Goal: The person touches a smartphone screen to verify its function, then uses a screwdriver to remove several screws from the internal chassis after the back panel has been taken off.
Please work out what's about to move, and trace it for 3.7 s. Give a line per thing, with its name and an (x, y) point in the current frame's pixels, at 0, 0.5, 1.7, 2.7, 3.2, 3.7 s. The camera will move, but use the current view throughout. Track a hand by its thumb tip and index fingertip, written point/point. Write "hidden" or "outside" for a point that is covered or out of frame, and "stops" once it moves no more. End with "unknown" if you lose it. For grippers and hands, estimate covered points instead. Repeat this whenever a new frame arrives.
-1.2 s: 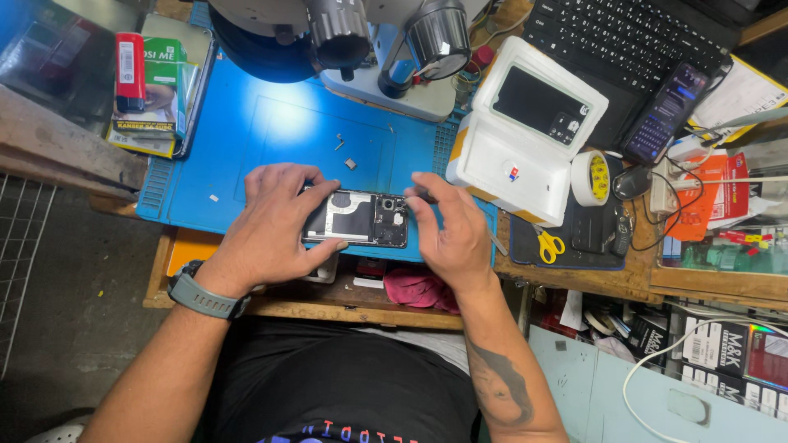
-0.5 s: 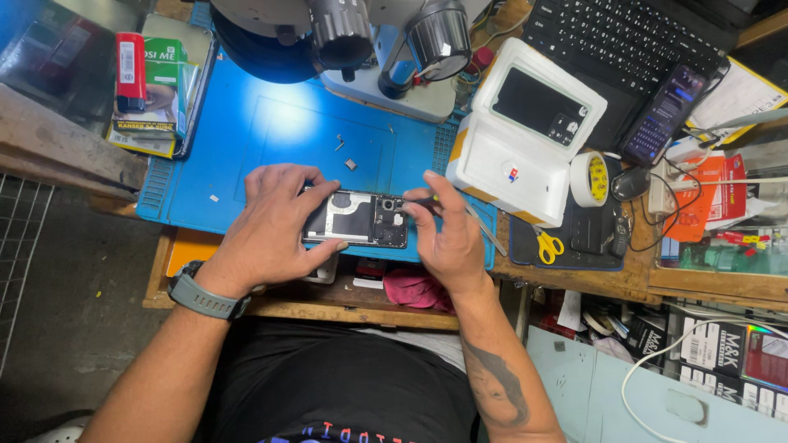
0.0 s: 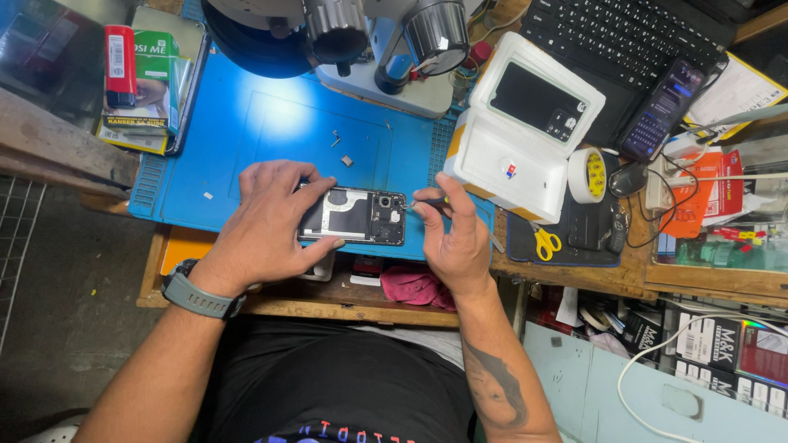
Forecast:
small black screwdriver with yellow band: (433, 202) (428, 203) (418, 205) (453, 197) (420, 127) (421, 126)
left hand: (334, 246)/(328, 183) (334, 245)/(330, 182) (333, 248)/(331, 184) (332, 245)/(329, 180) (333, 248)/(327, 179) (337, 240)/(322, 160)
right hand: (418, 204)/(440, 175) (415, 205)/(436, 173) (403, 208)/(422, 182) (448, 200)/(485, 174) (409, 135)/(439, 100) (413, 129)/(446, 98)

